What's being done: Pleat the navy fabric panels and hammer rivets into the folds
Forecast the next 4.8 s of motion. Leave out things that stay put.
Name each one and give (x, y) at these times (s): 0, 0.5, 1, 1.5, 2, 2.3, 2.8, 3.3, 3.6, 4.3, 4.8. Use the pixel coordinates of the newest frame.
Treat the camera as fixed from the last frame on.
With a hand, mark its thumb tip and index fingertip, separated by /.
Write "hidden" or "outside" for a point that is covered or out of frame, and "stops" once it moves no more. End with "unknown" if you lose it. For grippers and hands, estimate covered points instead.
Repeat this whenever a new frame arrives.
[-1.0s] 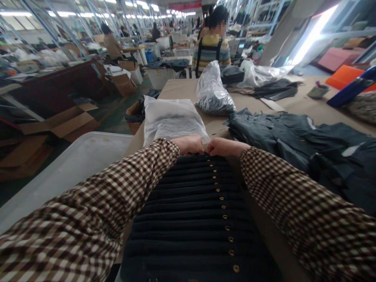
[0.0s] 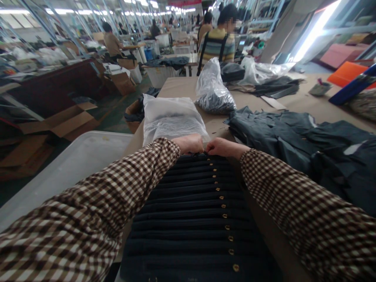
bunch of navy zipper pull tabs: hidden hidden (186, 152) (195, 153) (191, 151) (196, 156) hidden hidden hidden (197, 153) (195, 165)
navy zipper pull tab: hidden hidden hidden hidden hidden hidden hidden hidden hidden (209, 143) (208, 156)
left hand: (202, 154)/(200, 155) (199, 154)/(197, 156) (202, 144)/(200, 147) (204, 144)/(204, 147) (201, 144)/(200, 147) (204, 151)/(202, 154) (205, 156)/(203, 158) (203, 158)/(202, 159) (197, 153)/(195, 155) (206, 139)/(206, 143) (209, 157)/(207, 160)
right hand: (210, 154)/(207, 156) (210, 155)/(203, 157) (201, 145)/(200, 149) (201, 148)/(199, 146) (209, 148)/(205, 148) (206, 151)/(206, 155) (212, 158)/(208, 159) (213, 157)/(210, 161) (211, 153)/(208, 155) (214, 141)/(216, 143) (210, 159)/(210, 164)

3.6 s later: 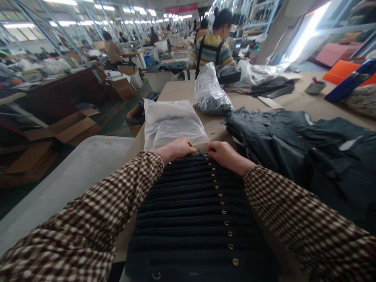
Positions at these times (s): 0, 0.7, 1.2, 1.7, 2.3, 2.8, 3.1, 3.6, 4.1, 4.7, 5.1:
bunch of navy zipper pull tabs: hidden (195, 153) (194, 165) hidden hidden hidden (194, 164) (193, 168) (195, 168) (206, 171) (207, 171)
navy zipper pull tab: hidden (206, 144) (207, 156) (208, 158) (207, 158) (205, 157) hidden hidden hidden hidden hidden
left hand: (196, 153)/(194, 156) (203, 139)/(203, 143) (207, 157)/(206, 160) (206, 160)/(205, 163) (206, 162)/(205, 164) (201, 160)/(200, 163) (203, 152)/(204, 154) (205, 156)/(206, 158) (204, 157)/(205, 158) (211, 161)/(210, 164) (211, 164)/(209, 166)
right hand: (209, 153)/(207, 155) (211, 141)/(213, 143) (208, 158)/(209, 163) (215, 161)/(210, 163) (214, 163)/(210, 165) (213, 159)/(210, 162) (205, 164)/(207, 159) (207, 157)/(208, 157) (206, 155)/(207, 157) (212, 163)/(212, 163) (218, 167)/(214, 168)

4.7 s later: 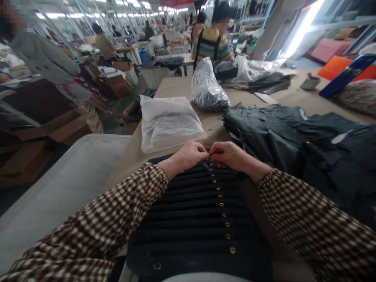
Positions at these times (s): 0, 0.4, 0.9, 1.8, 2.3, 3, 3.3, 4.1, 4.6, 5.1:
bunch of navy zipper pull tabs: (204, 165) (205, 165) (207, 166) (188, 169) (190, 172) hidden hidden (189, 178) (189, 178) hidden
left hand: (209, 156)/(207, 159) (208, 159)/(206, 161) (206, 160)/(204, 163) (204, 157)/(201, 163) (208, 163)/(205, 165) (205, 167)/(204, 169) (205, 167)/(204, 170) (206, 161)/(203, 165) (209, 162)/(205, 164) (210, 168)/(207, 173)
right hand: (210, 158)/(210, 157) (216, 161)/(212, 163) (217, 162)/(212, 165) (207, 157)/(207, 156) (211, 162)/(210, 160) (214, 167)/(210, 168) (215, 167)/(211, 170) (205, 165)/(200, 160) (216, 156)/(215, 155) (214, 171)/(211, 170)

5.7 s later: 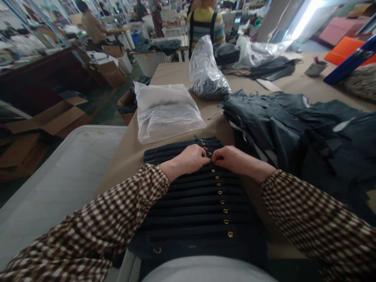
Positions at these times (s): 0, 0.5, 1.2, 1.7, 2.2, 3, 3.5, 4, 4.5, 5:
bunch of navy zipper pull tabs: hidden hidden hidden hidden (196, 174) (194, 180) (191, 177) stops
left hand: (208, 160)/(205, 165) (208, 161)/(206, 165) (208, 161)/(206, 166) (205, 158)/(202, 163) (205, 145)/(211, 158) (202, 157)/(206, 166) (210, 163)/(207, 168) (208, 167)/(206, 170) (206, 168)/(204, 171) (206, 169)/(202, 171)
right hand: (218, 162)/(212, 165) (219, 162)/(214, 167) (216, 162)/(214, 166) (216, 155)/(215, 158) (202, 168)/(199, 163) (211, 162)/(212, 164) (215, 167)/(212, 164) (218, 167)/(212, 168) (217, 167)/(213, 170) (216, 170)/(214, 174)

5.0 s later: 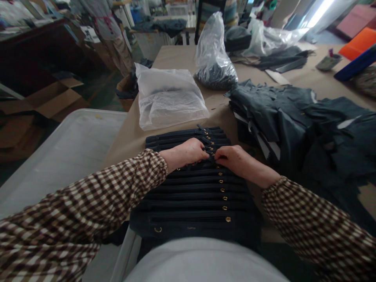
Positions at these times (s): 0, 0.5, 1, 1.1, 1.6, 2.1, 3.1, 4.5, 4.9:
left hand: (208, 158)/(204, 159) (209, 156)/(207, 159) (210, 156)/(207, 158) (210, 156)/(207, 159) (206, 150)/(202, 154) (207, 154)/(208, 152) (214, 163)/(210, 167) (218, 166)/(222, 158) (221, 165)/(217, 168)
right hand: (218, 159)/(215, 163) (219, 157)/(214, 157) (220, 159)/(214, 159) (220, 158)/(214, 160) (211, 155)/(206, 155) (197, 163)/(192, 164) (225, 164)/(218, 164) (208, 157)/(207, 156) (223, 164)/(222, 164)

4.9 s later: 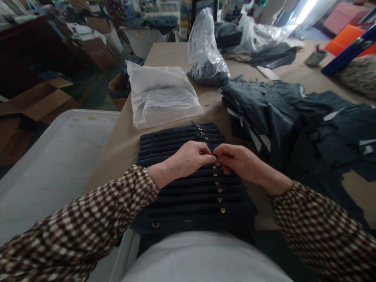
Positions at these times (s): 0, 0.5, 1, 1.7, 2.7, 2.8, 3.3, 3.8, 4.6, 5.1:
bunch of navy zipper pull tabs: hidden hidden hidden hidden hidden (192, 166) (194, 169) (197, 177) hidden hidden
left hand: (215, 159)/(212, 161) (214, 164)/(209, 170) (211, 164)/(208, 168) (209, 164)/(208, 167) (207, 161)/(203, 164) (209, 153)/(205, 160) (212, 148)/(208, 157) (214, 164)/(210, 170) (210, 172)/(209, 175) (210, 171)/(209, 175)
right hand: (217, 158)/(216, 158) (221, 165)/(215, 167) (219, 165)/(215, 166) (221, 165)/(215, 167) (218, 162)/(217, 165) (213, 161)/(211, 162) (206, 165)/(202, 166) (218, 165)/(214, 164) (221, 174)/(215, 174) (223, 174)/(217, 176)

